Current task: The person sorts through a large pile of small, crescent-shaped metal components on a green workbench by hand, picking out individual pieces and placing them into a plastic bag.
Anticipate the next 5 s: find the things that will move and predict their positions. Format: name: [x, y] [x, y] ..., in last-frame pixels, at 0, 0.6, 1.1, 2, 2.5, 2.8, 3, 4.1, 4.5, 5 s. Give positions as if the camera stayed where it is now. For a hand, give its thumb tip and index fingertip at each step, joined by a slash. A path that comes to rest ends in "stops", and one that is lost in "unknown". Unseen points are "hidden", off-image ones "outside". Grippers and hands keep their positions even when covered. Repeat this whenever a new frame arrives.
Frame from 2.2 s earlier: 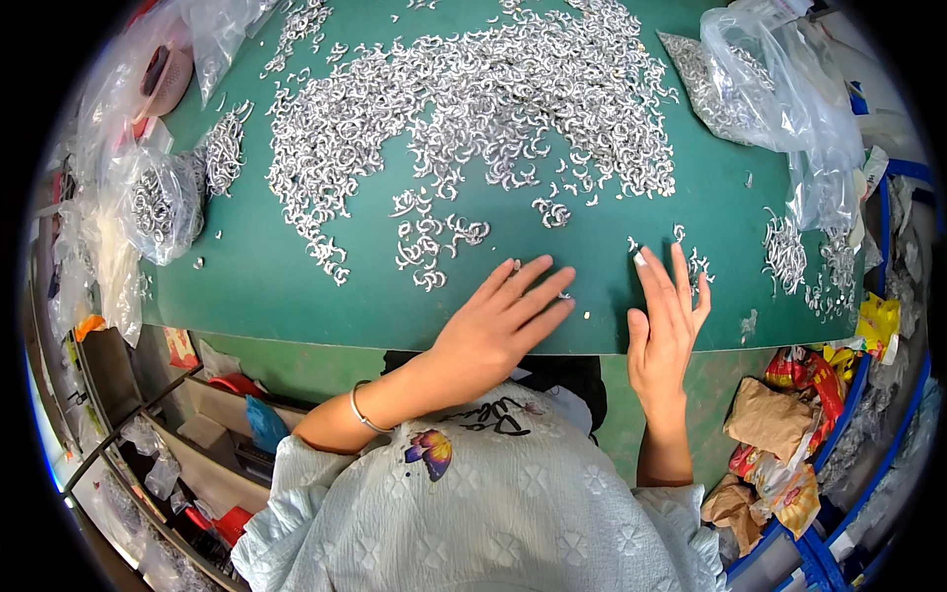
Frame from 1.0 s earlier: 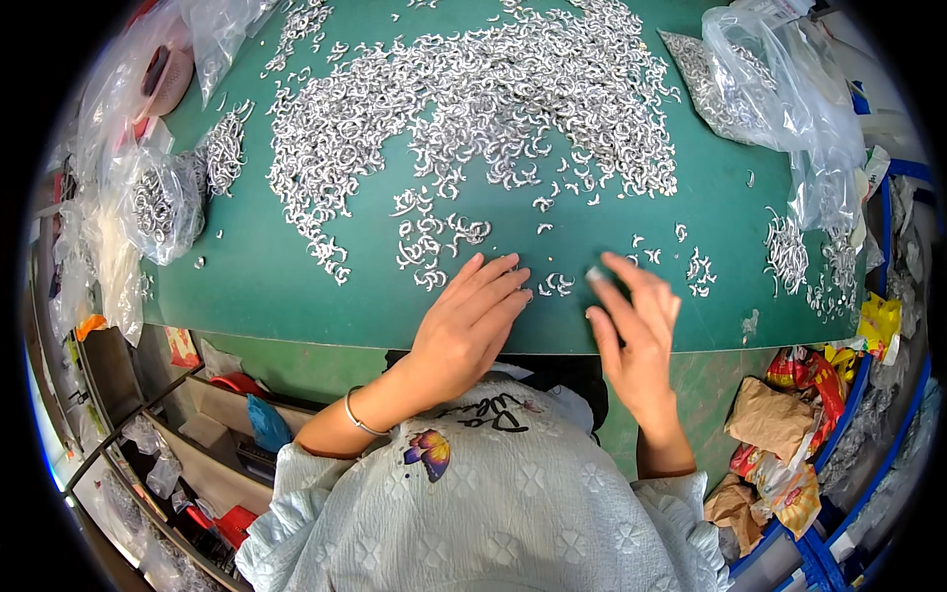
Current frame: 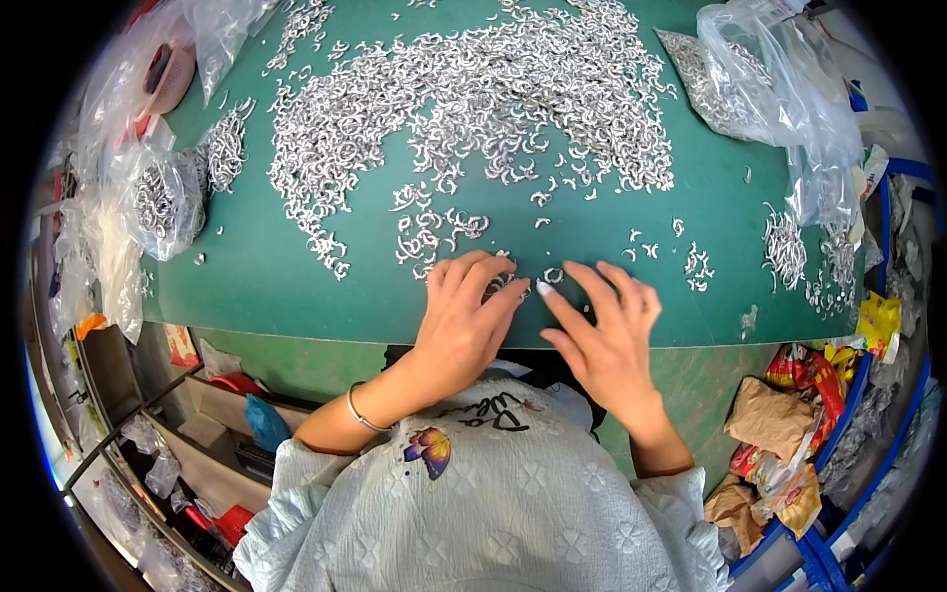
left hand: [507, 308]/[524, 282] [506, 306]/[525, 281] [507, 306]/[527, 280] [511, 321]/[531, 295] [503, 313]/[523, 283] [507, 293]/[527, 258] [513, 291]/[536, 259] [509, 297]/[532, 271] [500, 300]/[517, 270] [502, 302]/[518, 274]
right hand: [553, 331]/[556, 296] [551, 348]/[558, 301] [592, 333]/[605, 287] [572, 313]/[585, 245] [537, 282]/[546, 210] [555, 329]/[556, 257] [560, 314]/[565, 251] [562, 334]/[565, 282] [551, 301]/[552, 275] [554, 294]/[554, 273]

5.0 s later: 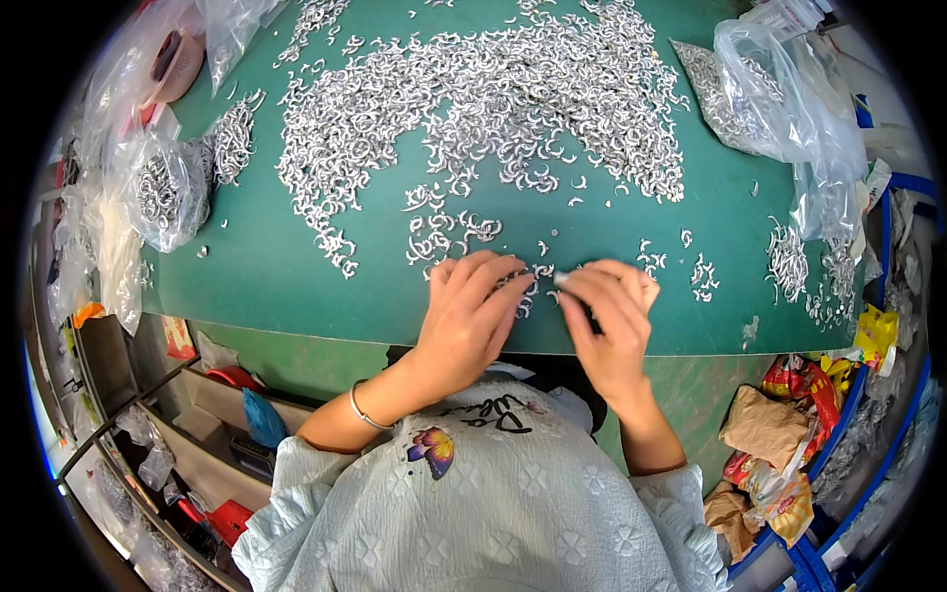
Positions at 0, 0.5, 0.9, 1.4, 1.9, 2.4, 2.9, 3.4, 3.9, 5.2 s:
small bunch of crescent metal pieces: [525, 290] hidden hidden hidden hidden hidden hidden [518, 296] [512, 305] [512, 305]
left hand: [510, 305]/[527, 278] [513, 315]/[535, 292] [512, 316]/[533, 292] [520, 324]/[546, 296] [519, 325]/[551, 291] [527, 329]/[546, 298] [527, 329]/[542, 306] [487, 317]/[509, 294] [487, 304]/[493, 284] [497, 397]/[505, 389]
right hand: [562, 299]/[563, 279] [556, 298]/[554, 269] [577, 292]/[578, 266] [604, 298]/[614, 258] [586, 330]/[610, 265] [560, 264]/[576, 205] [584, 316]/[610, 253] [544, 360]/[558, 293] [523, 365]/[529, 300] [529, 339]/[527, 301]

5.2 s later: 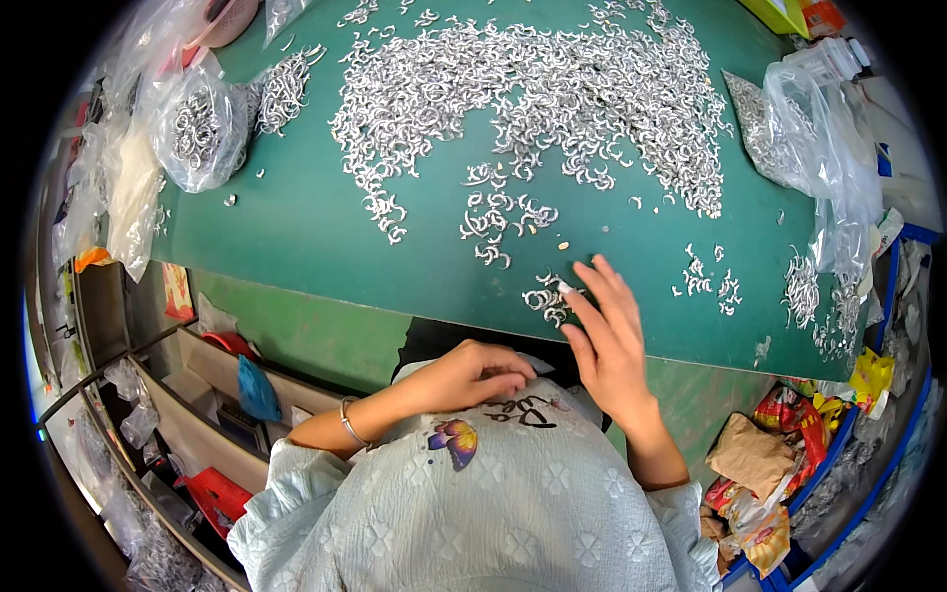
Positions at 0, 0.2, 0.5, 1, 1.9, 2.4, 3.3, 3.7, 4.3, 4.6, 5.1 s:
small bunch of crescent metal pieces: [549, 299] [552, 299] [553, 302] [553, 299] [582, 299] [564, 297] [527, 293] [507, 340] [399, 276] [345, 243] [267, 195]
left hand: [521, 386]/[529, 379] [528, 381]/[539, 367] [530, 315]/[545, 296] [535, 322]/[546, 302] [556, 333]/[598, 317] [551, 325]/[579, 303] [519, 323]/[553, 342] [516, 288]/[562, 305] [246, 205]/[267, 187] [301, 200]/[297, 179] [300, 194]/[290, 178]
right hand: [563, 330]/[567, 292] [575, 330]/[575, 305] [571, 331]/[567, 305] [571, 348]/[570, 313] [578, 375]/[580, 338] [623, 369]/[633, 334] [527, 341]/[528, 276] [522, 409]/[506, 360] [580, 326]/[567, 304] [576, 323]/[568, 304] [499, 320]/[485, 266]

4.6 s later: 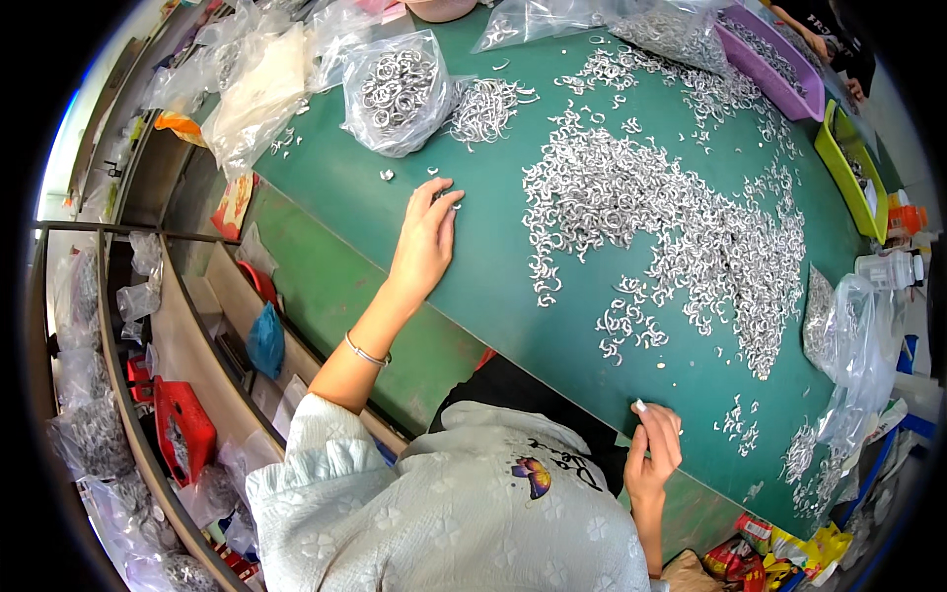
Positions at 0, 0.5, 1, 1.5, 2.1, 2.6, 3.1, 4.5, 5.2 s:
small bunch of crescent metal pieces: [490, 277] [435, 194] [432, 206] stops
left hand: [451, 213]/[457, 193] [459, 210]/[458, 190] [587, 337]/[600, 329] [614, 277]/[628, 269] [628, 307]/[651, 302] [738, 459]/[781, 455] outside [653, 293]/[677, 269] [603, 341]/[641, 321]
right hand: [638, 423]/[640, 406] [577, 398]/[589, 351] [635, 369]/[644, 348] [649, 370]/[656, 349] [657, 382]/[682, 349] [799, 450]/[795, 428] [805, 425]/[818, 410] [671, 303]/[705, 267] [703, 372]/[715, 358]

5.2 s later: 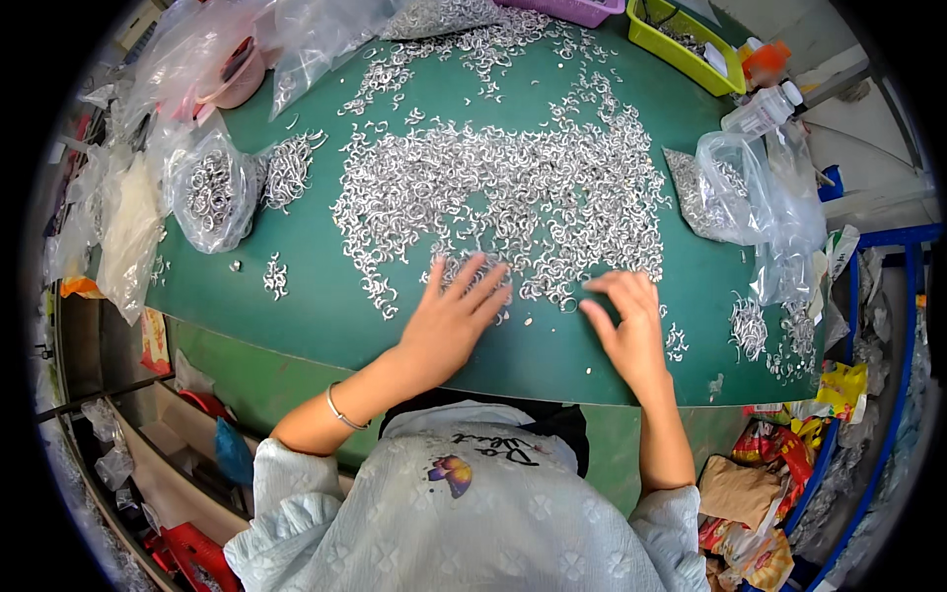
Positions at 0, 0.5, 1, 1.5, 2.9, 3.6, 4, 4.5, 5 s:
curved metal ring piece: hidden [534, 342] [503, 339] hidden hidden [477, 296] hidden hidden hidden
thin metal strip: hidden hidden hidden [641, 221] [718, 256] hidden hidden hidden hidden
left hand: [478, 321]/[503, 287] [532, 333]/[555, 321] [515, 341]/[535, 329] [528, 347]/[548, 346] [543, 332]/[557, 321] [484, 303]/[503, 274] [225, 189]/[228, 165] [471, 316]/[499, 280] [418, 284]/[453, 246]
right hand: [587, 306]/[591, 287] [545, 355]/[545, 321] [534, 330]/[535, 280] [633, 220]/[644, 220] [718, 261]/[723, 255] [562, 322]/[575, 260] [556, 320]/[558, 271] [529, 368]/[529, 319] [567, 296]/[557, 262]

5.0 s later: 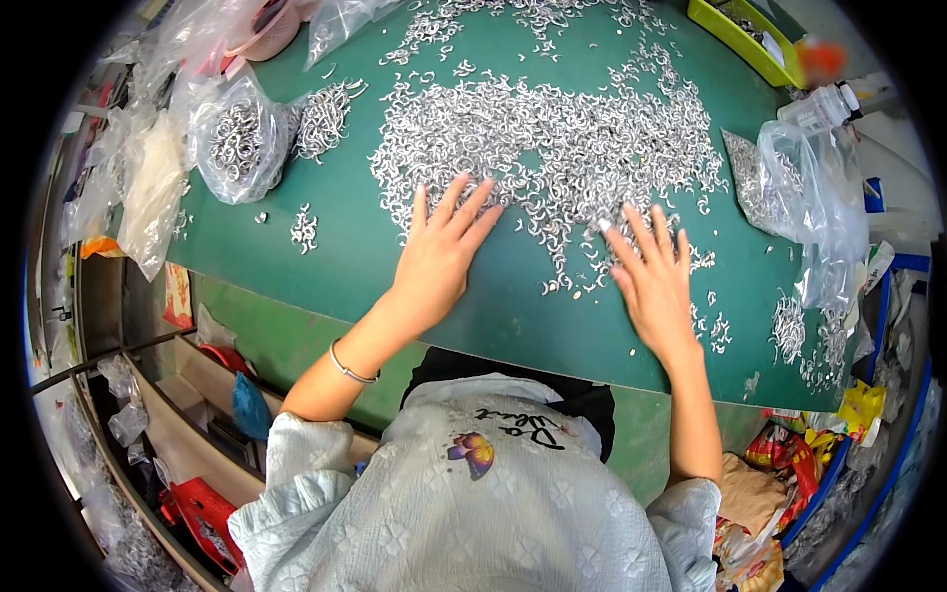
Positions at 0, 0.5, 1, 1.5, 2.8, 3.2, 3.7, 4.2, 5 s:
left hand: [457, 246]/[498, 208] [502, 301]/[519, 273] [508, 308]/[527, 283] [526, 311]/[543, 296] [528, 359]/[553, 338] [548, 356]/[576, 333] [528, 368]/[555, 339] [545, 364]/[561, 334] [489, 290]/[503, 267]
right hand: [612, 271]/[606, 235] [604, 325]/[606, 291] [555, 366]/[559, 325] [581, 354]/[590, 313] [577, 340]/[591, 299] [584, 328]/[595, 286] [562, 295]/[579, 251] [560, 325]/[558, 282] [545, 309]/[553, 266]

